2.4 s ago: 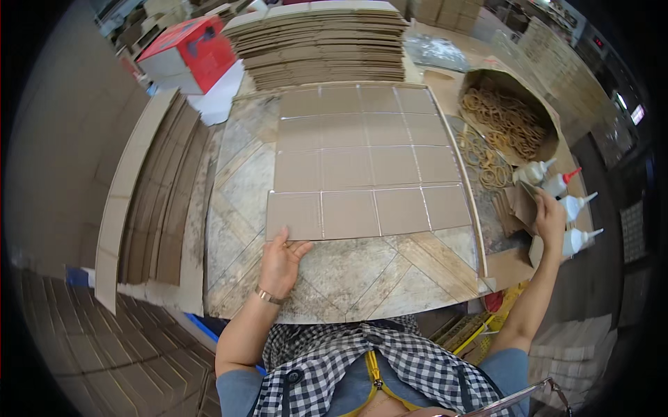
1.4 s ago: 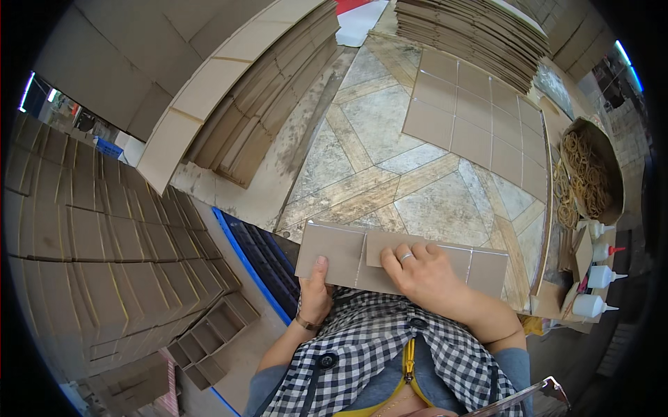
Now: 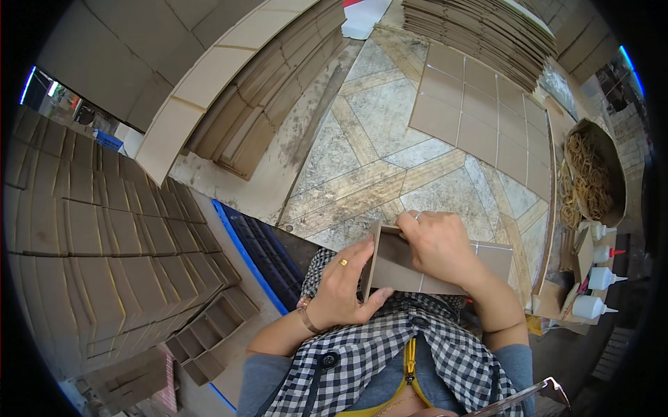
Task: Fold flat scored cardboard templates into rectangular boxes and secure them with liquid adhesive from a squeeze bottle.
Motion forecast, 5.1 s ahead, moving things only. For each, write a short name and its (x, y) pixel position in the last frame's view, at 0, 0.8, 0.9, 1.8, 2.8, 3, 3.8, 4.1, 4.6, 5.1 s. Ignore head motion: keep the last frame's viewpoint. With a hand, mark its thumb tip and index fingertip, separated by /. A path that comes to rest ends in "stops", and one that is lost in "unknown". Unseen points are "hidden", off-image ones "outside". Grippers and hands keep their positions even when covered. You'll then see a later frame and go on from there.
scored cardboard box strip: (426, 271) (467, 270) (483, 267) (491, 248) (496, 249) (496, 249) (491, 253) (491, 253) (486, 256) (481, 234)
small square cardboard panel: (390, 230) (463, 232) (475, 229) (495, 221) hidden hidden hidden hidden hidden (474, 234)
yellow rubber band: hidden hidden hidden hidden hidden (569, 194) (480, 204) (490, 223) (481, 231) (477, 197)
left hand: (387, 288)/(373, 242) (415, 273)/(440, 219) (430, 264)/(454, 210) (456, 269)/(461, 192) (462, 261)/(464, 225) (462, 253)/(466, 217) (468, 217)/(470, 199) (445, 199)/(449, 196) (451, 215)/(464, 189) (442, 188)/(457, 179)
right hand: (414, 239)/(413, 231) (498, 305)/(496, 299) (505, 303)/(507, 295) (485, 282)/(507, 253) (565, 204)/(565, 198) (568, 206)/(569, 199) (492, 210)/(496, 197) (535, 231)/(541, 224) (510, 232)/(503, 209) (507, 209)/(501, 204)

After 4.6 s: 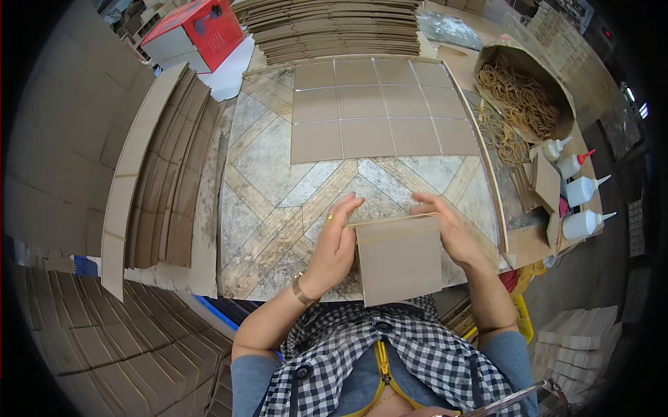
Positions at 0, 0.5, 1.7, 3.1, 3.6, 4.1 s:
scored cardboard box strip: (399, 259) (393, 236) (399, 230) (403, 229) (397, 243) (389, 261)
small square cardboard panel: hidden (393, 235) (398, 231) (396, 228) (393, 240) (388, 259)
yellow rubber band: (397, 229) (383, 197) hidden hidden hidden hidden
left hand: (354, 231)/(358, 200) (342, 206)/(353, 190) (380, 286)/(354, 225) (353, 208)/(364, 180) (367, 231)/(361, 185) (381, 288)/(358, 248)
right hand: (434, 214)/(419, 194) (425, 191)/(414, 190) (491, 140)/(492, 141) (446, 197)/(434, 187) (440, 240)/(433, 193) (416, 236)/(400, 221)

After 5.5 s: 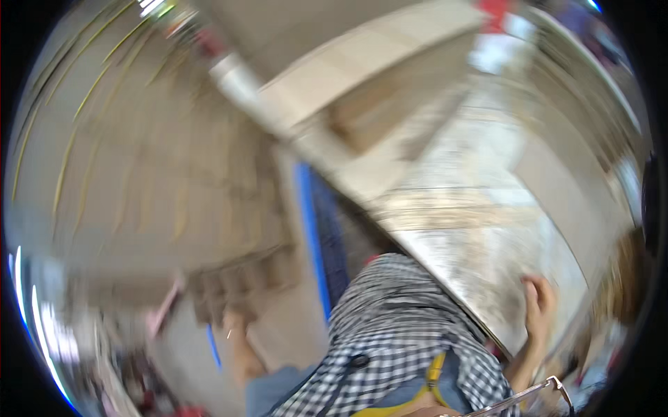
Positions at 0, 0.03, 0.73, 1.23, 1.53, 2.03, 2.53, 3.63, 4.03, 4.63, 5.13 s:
scored cardboard box strip: (553, 203) (553, 203) (553, 203) (553, 203) (554, 215) (552, 215) (464, 269) (489, 285) (504, 298) (536, 308) (537, 289)
small square cardboard panel: hidden hidden (592, 342) (590, 345) (590, 350) hidden (527, 328) (488, 248) (517, 258) (558, 273) (571, 271)
left hand: (245, 305)/(236, 300) (248, 302)/(235, 295) (507, 186)/(521, 172) (508, 186)/(498, 182) (515, 181)/(505, 177) (517, 157)/(516, 163) (384, 239)/(392, 235) (471, 310)/(472, 236) (457, 285)/(493, 240) (512, 287)/(542, 247) (521, 287)/(549, 248)
right hand: (530, 289)/(529, 283) (536, 291)/(536, 285) (581, 342)/(594, 350) (578, 345)/(594, 356) (583, 347)/(595, 355) unknown

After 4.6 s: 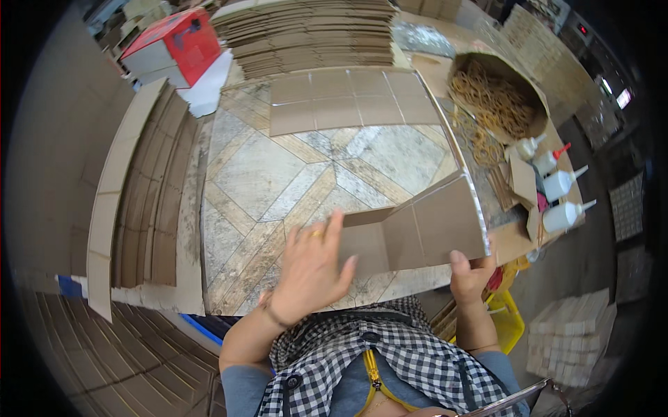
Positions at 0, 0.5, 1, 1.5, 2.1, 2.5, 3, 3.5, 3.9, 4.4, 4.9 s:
scored cardboard box strip: (409, 234) (387, 226) (375, 228) (377, 229) (382, 228) (378, 235) (374, 239) (382, 249) (388, 230) stops
small square cardboard panel: (365, 217) (377, 202) hidden hidden hidden hidden (373, 240) (378, 237) stops
yellow rubber band: hidden hidden hidden (466, 120) (375, 191) (376, 208) (366, 202) (374, 231) hidden hidden hidden
yellow rubber band: hidden hidden hidden hidden hidden hidden hidden hidden hidden (448, 117) (384, 274)
left hand: (350, 259)/(338, 208) (361, 249)/(349, 197) (334, 242)/(343, 223) (341, 225)/(347, 207) (320, 187)/(316, 198) (333, 213)/(337, 209) (326, 219)/(330, 188) (333, 236)/(319, 210) (331, 256)/(324, 236) (336, 213)/(328, 172) (316, 267)/(326, 237)
right hand: (453, 254)/(466, 230) (416, 250)/(426, 217) (463, 163)/(459, 165) (468, 122)/(472, 122) (416, 177)/(415, 161) (404, 212)/(402, 199) (405, 196)/(392, 190) (413, 236)/(416, 237) (451, 125)/(451, 125) (454, 118)/(457, 113) (444, 259)/(447, 238)

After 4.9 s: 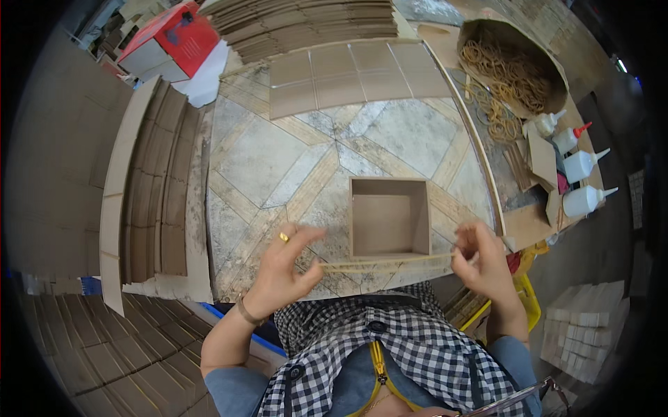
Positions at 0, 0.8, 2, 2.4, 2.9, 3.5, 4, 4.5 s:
scored cardboard box strip: (389, 218) (397, 220) (281, 393) hidden hidden hidden hidden hidden
scored cardboard box strip: (362, 88) (362, 88) (362, 88) (362, 88) (362, 88) (358, 88) (362, 91) (332, 268)
small square cardboard panel: hidden hidden hidden hidden (534, 156) (531, 153) (449, 196) (345, 225)
yellow rubber band: (386, 264) (361, 229) hidden hidden hidden hidden hidden hidden
left hand: (315, 256)/(324, 225) (340, 224)/(358, 190) (284, 394)/(282, 395) (252, 373)/(250, 380) (295, 129)/(293, 103) (290, 115)/(280, 126) (271, 99)/(282, 97) (247, 301)/(249, 287)
right hand: (454, 247)/(457, 224) (443, 206)/(422, 166) (327, 245)/(320, 242) (429, 188)/(425, 173) (532, 162)/(553, 148) (523, 186)/(532, 142) (469, 195)/(470, 193) (375, 230)/(359, 224)

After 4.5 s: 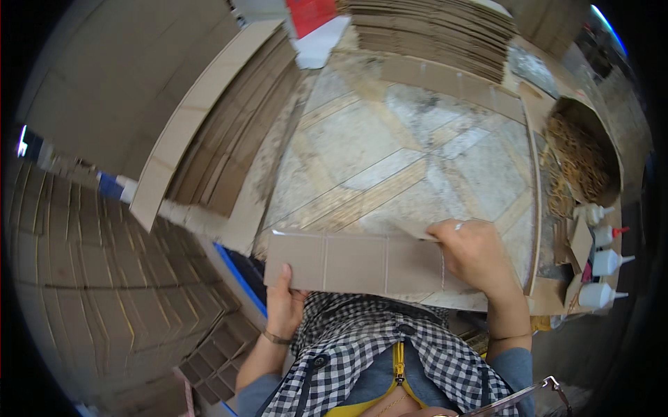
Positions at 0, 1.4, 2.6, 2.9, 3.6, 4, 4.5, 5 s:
scored cardboard box strip: (381, 265) (390, 276) (464, 248) (439, 246) (471, 253) (471, 251) (473, 249) (485, 255)
small square cardboard panel: (420, 229) (364, 246) (450, 222) (418, 216) (455, 227) hidden hidden hidden
yellow rubber band: hidden hidden hidden hidden hidden hidden (567, 176) (450, 221)
left hand: (286, 265)/(291, 253) (353, 297)/(334, 241) (428, 272)/(432, 210) (400, 275)/(386, 196) (420, 296)/(408, 209) (424, 291)/(433, 234) (426, 282)/(441, 234) (451, 241)/(458, 206)
right hand: (445, 243)/(436, 232) (357, 241)/(363, 226) (461, 277)/(489, 242) (438, 288)/(467, 245) (462, 286)/(489, 252) (501, 254)/(514, 233) (569, 175)/(571, 175) (458, 219)/(462, 216)

